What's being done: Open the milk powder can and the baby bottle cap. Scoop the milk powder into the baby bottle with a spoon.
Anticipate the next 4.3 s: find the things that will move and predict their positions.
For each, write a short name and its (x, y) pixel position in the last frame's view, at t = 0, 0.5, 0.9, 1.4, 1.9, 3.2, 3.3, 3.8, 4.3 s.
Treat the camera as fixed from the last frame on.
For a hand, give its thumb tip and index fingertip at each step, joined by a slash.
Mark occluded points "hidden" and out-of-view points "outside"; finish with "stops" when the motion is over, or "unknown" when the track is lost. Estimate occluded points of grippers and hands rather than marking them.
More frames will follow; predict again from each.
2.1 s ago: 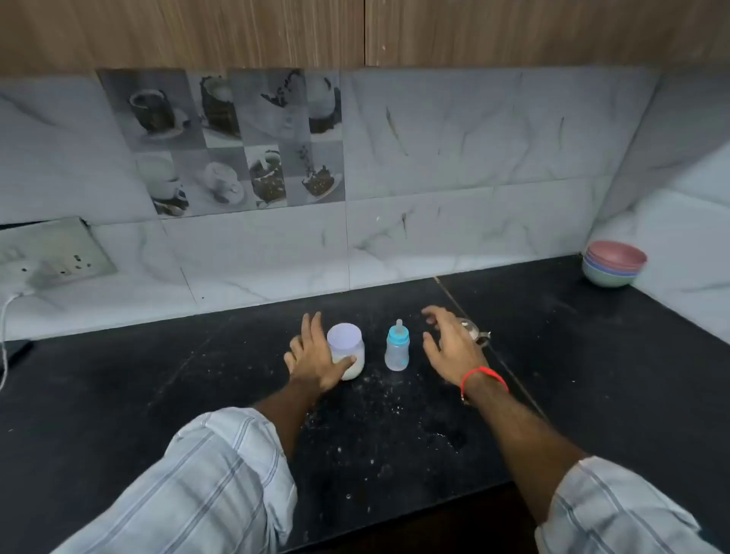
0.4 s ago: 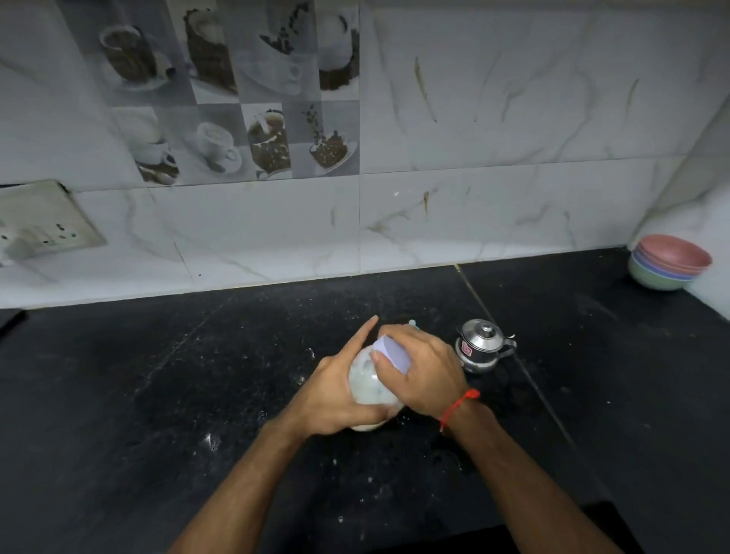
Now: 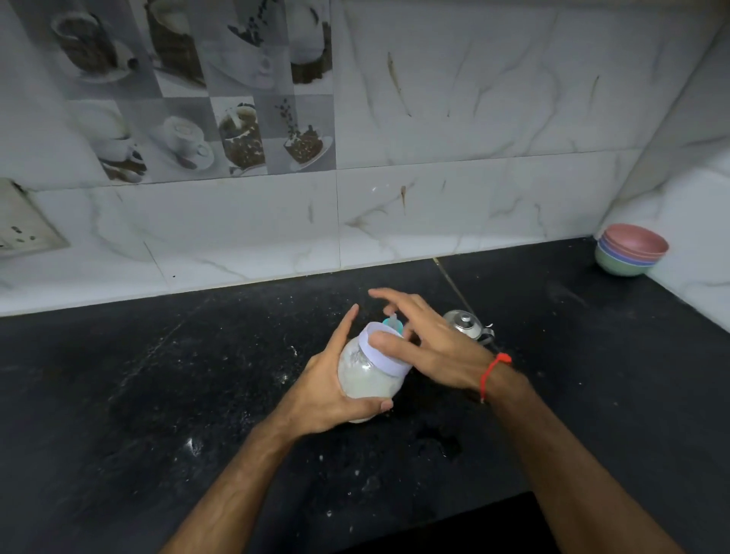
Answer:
clear milk powder jar: (370, 380) (369, 383) (308, 388) (290, 398) (285, 402) stops
lavender jar lid: (384, 348) (387, 351) (389, 379) (373, 414) stops
clear baby bottle: (389, 350) (389, 350) (389, 350) (389, 350) (369, 373) (321, 373) (296, 370) (231, 387) (213, 406)
blue bottle cap with nipple: (394, 324) (394, 324) (394, 324) (394, 324) (383, 334) (396, 345) (393, 359) (402, 374) (396, 374)
small pale blue scoop: hidden hidden (315, 361) (281, 386) stops
left hand: (390, 409)/(358, 309) (396, 418)/(359, 313) (336, 402)/(294, 359) (328, 413)/(249, 367) (392, 388)/(354, 339) (352, 395)/(333, 370) (327, 386)/(305, 359) (267, 396)/(241, 379) (245, 412)/(218, 400)
right hand: (372, 338)/(367, 294) (362, 367)/(358, 326) (373, 401)/(399, 374) (380, 361)/(404, 337) (362, 343)/(382, 344) (385, 365)/(388, 328) (382, 379)/(395, 347) (399, 388)/(401, 362) (291, 371)/(291, 375)

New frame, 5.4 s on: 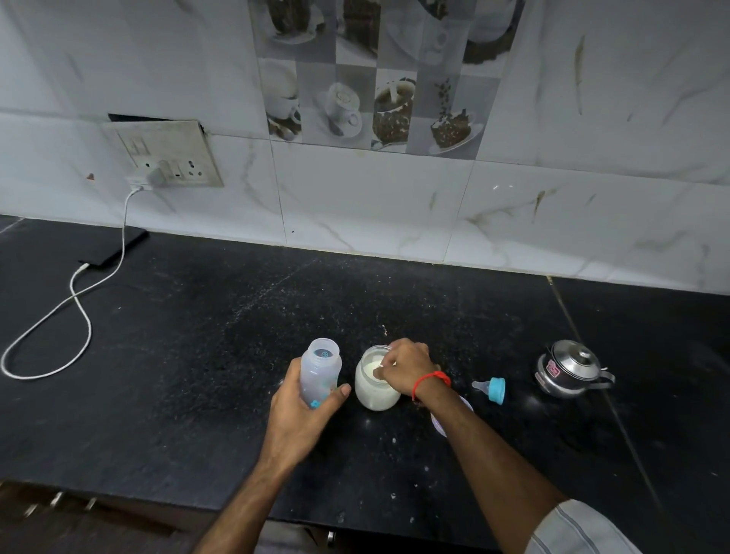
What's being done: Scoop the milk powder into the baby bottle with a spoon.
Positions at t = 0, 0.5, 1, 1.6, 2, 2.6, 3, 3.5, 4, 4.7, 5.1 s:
clear baby bottle: (319, 372) (316, 368) (344, 370) (358, 346) (359, 339) (361, 333) (372, 332) (377, 341) (370, 327) (360, 333) (357, 343)
small pale blue scoop: (382, 364) (386, 357) (399, 345) (401, 310) (399, 307) (391, 307) (401, 310) (407, 318) (409, 298) (409, 319) (405, 332)
left hand: (345, 390)/(326, 369) (348, 378)/(320, 356) (366, 384)/(342, 360) (377, 358)/(360, 339) (377, 349)/(366, 332) (377, 341)/(371, 320) (388, 341)/(378, 318) (390, 348)/(385, 330) (378, 335)/(374, 313) (378, 344)/(361, 316) (372, 359)/(358, 324)
right hand: (376, 371)/(382, 379) (397, 349)/(397, 351) (417, 332)/(415, 340) (412, 303)/(415, 310) (417, 304)/(414, 305) (430, 315)/(418, 302) (444, 317)/(433, 304) (449, 326)/(435, 313) (438, 311)/(433, 292) (429, 329)/(424, 321) (422, 339)/(418, 332)

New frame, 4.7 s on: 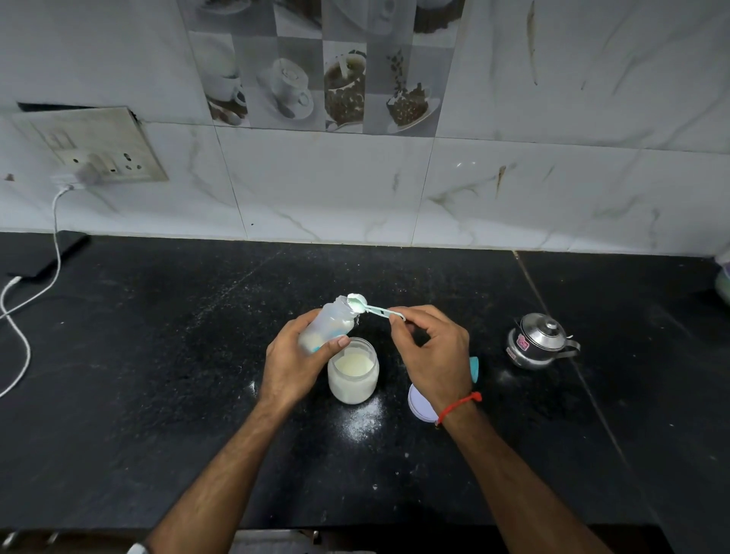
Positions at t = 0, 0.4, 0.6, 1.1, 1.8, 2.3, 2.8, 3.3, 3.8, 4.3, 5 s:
clear baby bottle: (327, 327) (326, 338) (323, 337) (320, 337) (304, 334) (304, 336) (326, 340) (336, 332) (338, 333) (320, 337) (314, 345)
small pale blue scoop: (375, 310) (373, 323) (373, 321) (381, 311) (369, 336) (362, 353) (375, 297) (362, 302) (363, 307) (374, 311) hidden
left hand: (346, 337)/(327, 309) (342, 354)/(325, 318) (340, 354)/(326, 320) (335, 347)/(320, 322) (318, 345)/(296, 319) (319, 347)/(296, 321) (345, 353)/(323, 323) (349, 344)/(330, 316) (349, 346)/(332, 315) (334, 348)/(315, 320) (334, 352)/(307, 327)
right hand: (397, 318)/(391, 310) (391, 328)/(387, 321) (395, 325)/(388, 317) (403, 317)/(399, 311) (363, 359)/(369, 352) (369, 342)/(370, 354) (397, 289)/(394, 297) (390, 302)/(387, 303) (397, 311)/(391, 307) (395, 314)/(396, 314) (375, 341)/(366, 319)

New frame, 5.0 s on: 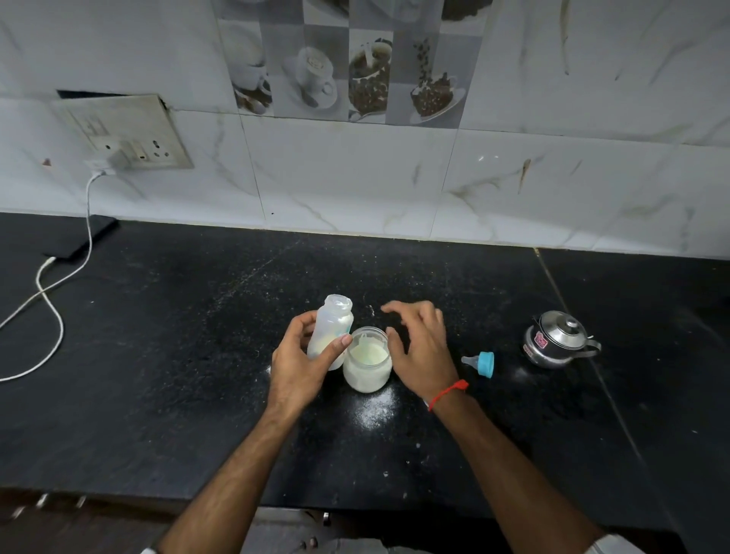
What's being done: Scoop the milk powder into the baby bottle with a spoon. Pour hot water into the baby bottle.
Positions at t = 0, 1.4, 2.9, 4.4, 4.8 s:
clear baby bottle: (331, 331) (335, 341) (396, 345) (480, 373) (478, 379)
small steel kettle: (555, 339) (555, 339) (555, 339) (557, 340) (571, 347)
left hand: (350, 339)/(324, 314) (354, 347)/(334, 323) (411, 362)/(383, 324) (496, 392)/(469, 353) (494, 397)/(466, 358)
right hand: (391, 331)/(383, 309) (391, 330)/(375, 302) (568, 351)/(574, 357) (605, 332)/(589, 340) (627, 332)/(607, 341)

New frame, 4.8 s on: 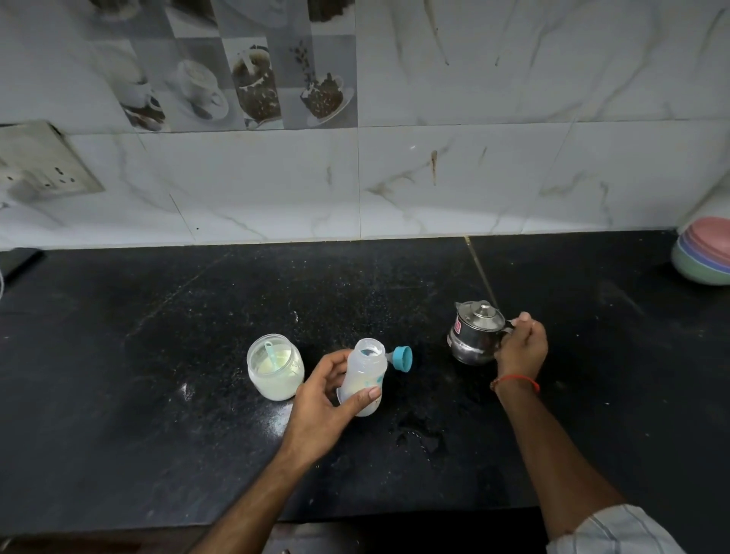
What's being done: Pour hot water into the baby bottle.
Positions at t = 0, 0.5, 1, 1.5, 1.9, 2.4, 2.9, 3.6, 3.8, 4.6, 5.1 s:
clear baby bottle: (364, 376) (368, 378) (354, 365) (347, 368) (352, 369) (354, 370) (355, 374) (353, 381) (354, 382) (354, 382) (351, 372)
small steel kettle: (477, 332) (464, 333) (419, 341) (399, 357) (398, 354) (398, 353) (396, 346) (393, 343) (396, 343) (391, 348) (391, 365)
left hand: (377, 393)/(356, 356) (384, 398)/(367, 357) (371, 381)/(352, 340) (363, 385)/(346, 342) (367, 389)/(352, 348) (368, 389)/(354, 347) (367, 394)/(354, 352) (365, 399)/(352, 360) (365, 401)/(353, 360) (367, 403)/(356, 361) (364, 393)/(348, 350)
right hand: (526, 313)/(511, 323) (510, 298)/(517, 302) (461, 325)/(461, 304) (420, 333)/(421, 310) (403, 326)/(405, 304) (397, 326)/(402, 302) (397, 318)/(402, 296) (396, 319)/(398, 296) (399, 316)/(403, 297) (399, 324)/(400, 306) (429, 351)/(431, 327)

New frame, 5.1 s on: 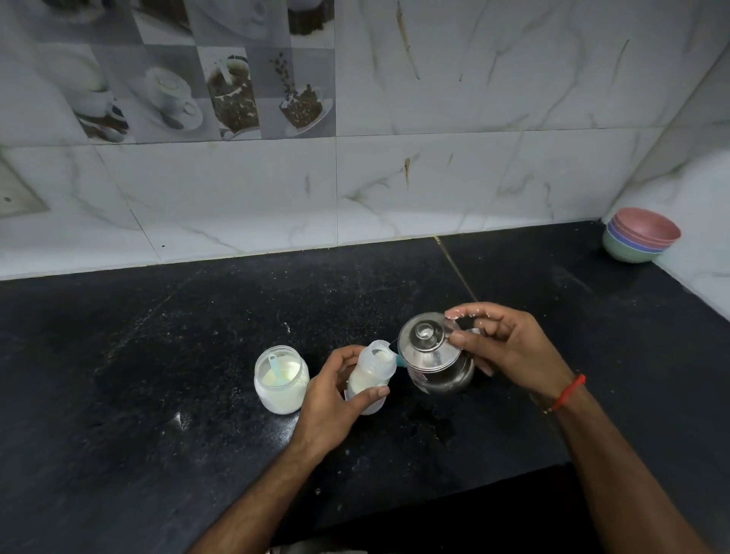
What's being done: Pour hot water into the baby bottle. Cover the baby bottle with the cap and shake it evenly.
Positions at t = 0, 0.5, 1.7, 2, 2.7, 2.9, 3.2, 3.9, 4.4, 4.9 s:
clear baby bottle: (372, 371) (356, 372) (328, 381) (338, 380) (367, 394) (370, 390) (369, 382) (384, 397) (372, 394) (405, 325)
blue bottle cap with nipple: (400, 360) (400, 360) (390, 352) (355, 331) (384, 356) (379, 349) (380, 340) (405, 349) (394, 350) (460, 284)
small steel kettle: (436, 353) (477, 350) (467, 353) stops
left hand: (389, 389)/(364, 350) (370, 390)/(345, 354) (343, 402)/(317, 366) (352, 395)/(328, 359) (382, 399)/(364, 353) (381, 398)/(362, 352) (380, 385)/(364, 341) (388, 393)/(393, 353) (377, 389)/(385, 359) (369, 343)/(333, 298)
right hand: (454, 339)/(449, 317) (480, 352)/(492, 344) (389, 358)/(393, 347) (359, 340)/(352, 319) (384, 371)/(391, 323) (413, 356)/(405, 322) (407, 362)/(397, 322) (393, 356)/(387, 304) (389, 359)/(373, 335) (424, 305)/(442, 270)

